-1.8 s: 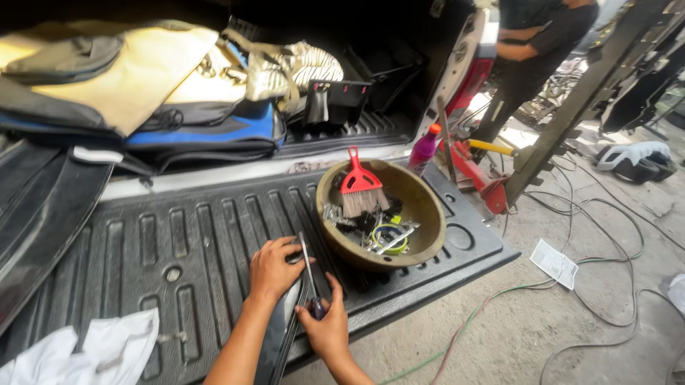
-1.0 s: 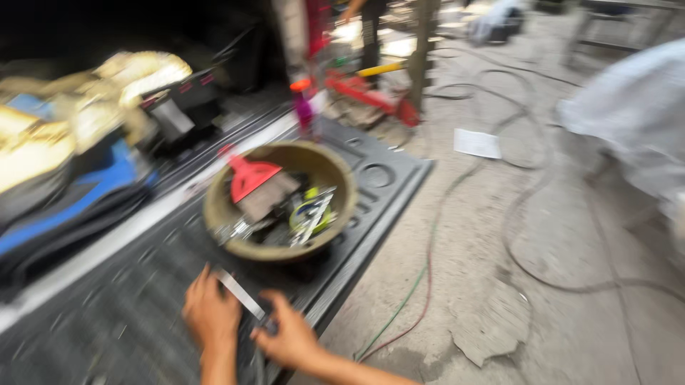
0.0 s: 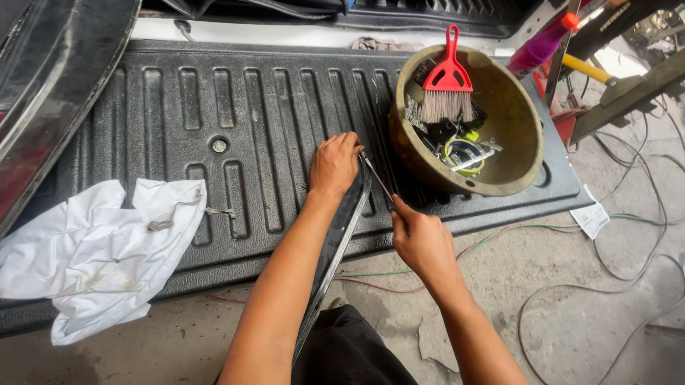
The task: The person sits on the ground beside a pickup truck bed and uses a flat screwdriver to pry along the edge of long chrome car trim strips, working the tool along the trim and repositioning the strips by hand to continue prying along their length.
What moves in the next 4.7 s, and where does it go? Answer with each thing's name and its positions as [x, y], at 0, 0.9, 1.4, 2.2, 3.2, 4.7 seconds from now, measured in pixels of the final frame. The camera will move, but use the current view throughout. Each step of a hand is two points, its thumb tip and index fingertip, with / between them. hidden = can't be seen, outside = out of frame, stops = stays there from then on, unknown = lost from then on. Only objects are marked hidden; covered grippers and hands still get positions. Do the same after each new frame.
flat screwdriver with dark handle: [385, 189] [389, 183] [388, 186] [386, 186] [384, 188] [366, 181]
long black and chrome trim strip: [333, 257] [329, 260] [331, 248] [334, 250] [334, 253] [309, 247]
left hand: [361, 146]/[355, 145] [357, 149]/[359, 144] [357, 148]/[361, 144] [348, 151]/[358, 139] [352, 148]/[360, 136] [354, 158]/[358, 153]
right hand: [395, 214]/[394, 198] [404, 209]/[399, 194] [401, 209]/[398, 193] [401, 208]/[397, 192] [399, 211]/[395, 196] [349, 200]/[373, 190]

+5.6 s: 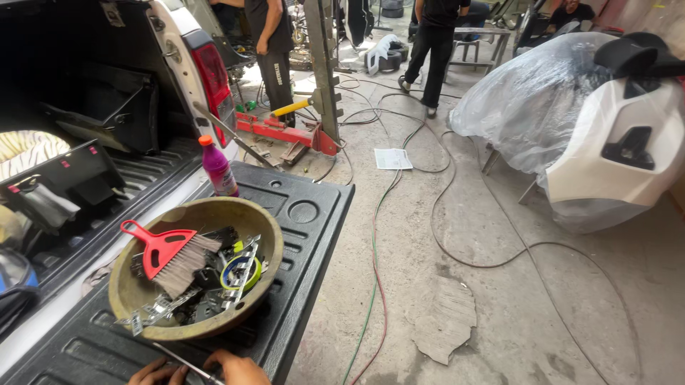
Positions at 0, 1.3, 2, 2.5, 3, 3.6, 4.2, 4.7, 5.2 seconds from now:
flat screwdriver with dark handle: [193, 367] [197, 368] [198, 370] [201, 361] [206, 362] [197, 368] [194, 373] outside outside
long black and chrome trim strip: [195, 379] outside outside outside outside outside outside outside outside
left hand: [191, 352]/[177, 354] [183, 369]/[174, 366] [173, 367]/[167, 366] [176, 364]/[170, 366] [184, 374]/[177, 368] [185, 369]/[177, 365] [178, 371]/[173, 368] [177, 371]/[174, 368] [183, 369]/[177, 368]
right hand: [204, 380]/[203, 360] outside/[208, 365] outside/[211, 367] outside/[210, 364] outside/[215, 368] outside/[202, 364] outside/[205, 369] outside outside

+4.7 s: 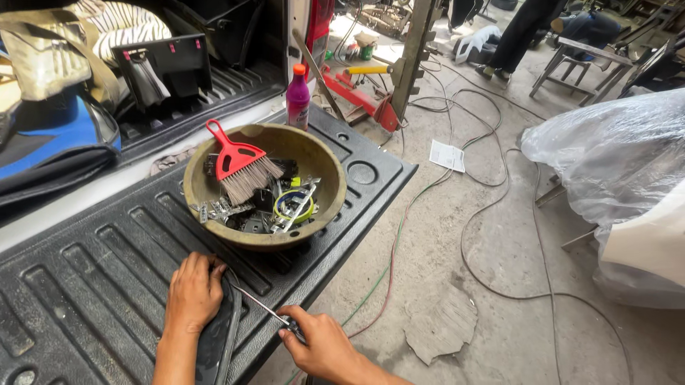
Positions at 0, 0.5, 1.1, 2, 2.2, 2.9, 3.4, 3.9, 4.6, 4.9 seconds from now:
flat screwdriver with dark handle: [271, 312] [262, 300] [260, 300] [260, 290] [262, 292] [258, 290] [254, 288] [256, 287] [254, 285] [250, 280]
long black and chrome trim strip: [218, 342] [218, 357] [224, 335] [221, 343] [219, 349] [220, 339] [220, 345] [228, 365] [225, 373] [224, 374]
right hand: [281, 332]/[279, 314] [282, 326]/[274, 304] [277, 331]/[267, 305] [278, 317]/[270, 294] [277, 317]/[269, 294] [278, 320]/[265, 292] [279, 322]/[268, 291] [285, 307]/[268, 283] [281, 304]/[270, 289] [277, 297]/[265, 284]

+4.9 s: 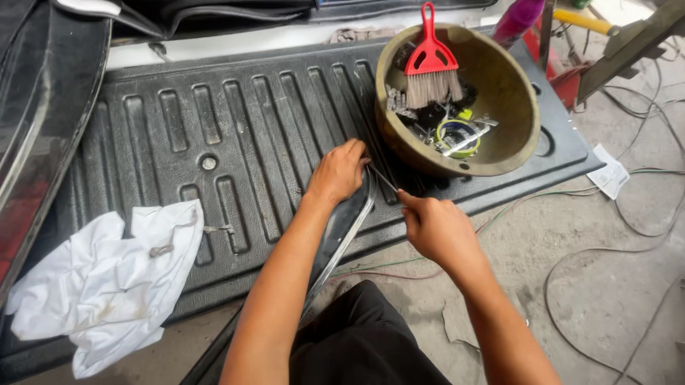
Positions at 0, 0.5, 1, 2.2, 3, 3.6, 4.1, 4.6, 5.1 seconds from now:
flat screwdriver with dark handle: [392, 186] [394, 187] [394, 191] [395, 202] [392, 192] [399, 204] [394, 193] [393, 192] [398, 197]
long black and chrome trim strip: [326, 248] [330, 251] [321, 261] [320, 260] [319, 267] [324, 259] [328, 247] [344, 220] [242, 310]

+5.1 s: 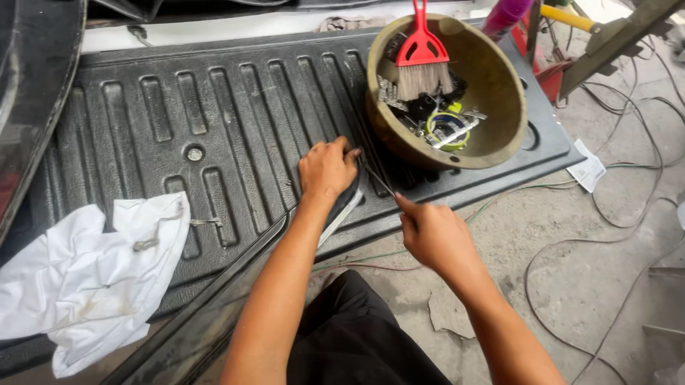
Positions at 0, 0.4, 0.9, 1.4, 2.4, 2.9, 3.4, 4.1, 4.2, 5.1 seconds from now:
long black and chrome trim strip: [230, 305] [220, 317] [211, 321] [202, 320] [192, 336] [196, 335] [189, 346] [199, 326] [202, 354] [199, 329]

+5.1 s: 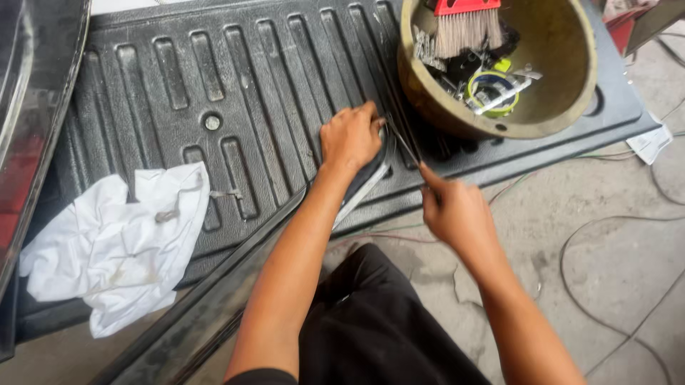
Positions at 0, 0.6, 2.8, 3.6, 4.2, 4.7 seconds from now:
flat screwdriver with dark handle: [413, 157] [409, 154] [420, 133] [422, 144] [423, 146] [437, 175]
long black and chrome trim strip: [230, 291] [220, 310] [261, 269] [241, 274] [238, 283] [244, 281]
left hand: [378, 117]/[369, 112] [380, 115]/[370, 112] [409, 111]/[401, 107] [405, 111]/[402, 109] [403, 111]/[401, 108] [404, 105]/[398, 103]
right hand: [427, 190]/[421, 165] [422, 191]/[418, 168] [402, 148]/[415, 141] [413, 165]/[413, 169] [414, 165]/[413, 169] [431, 196]/[438, 179]

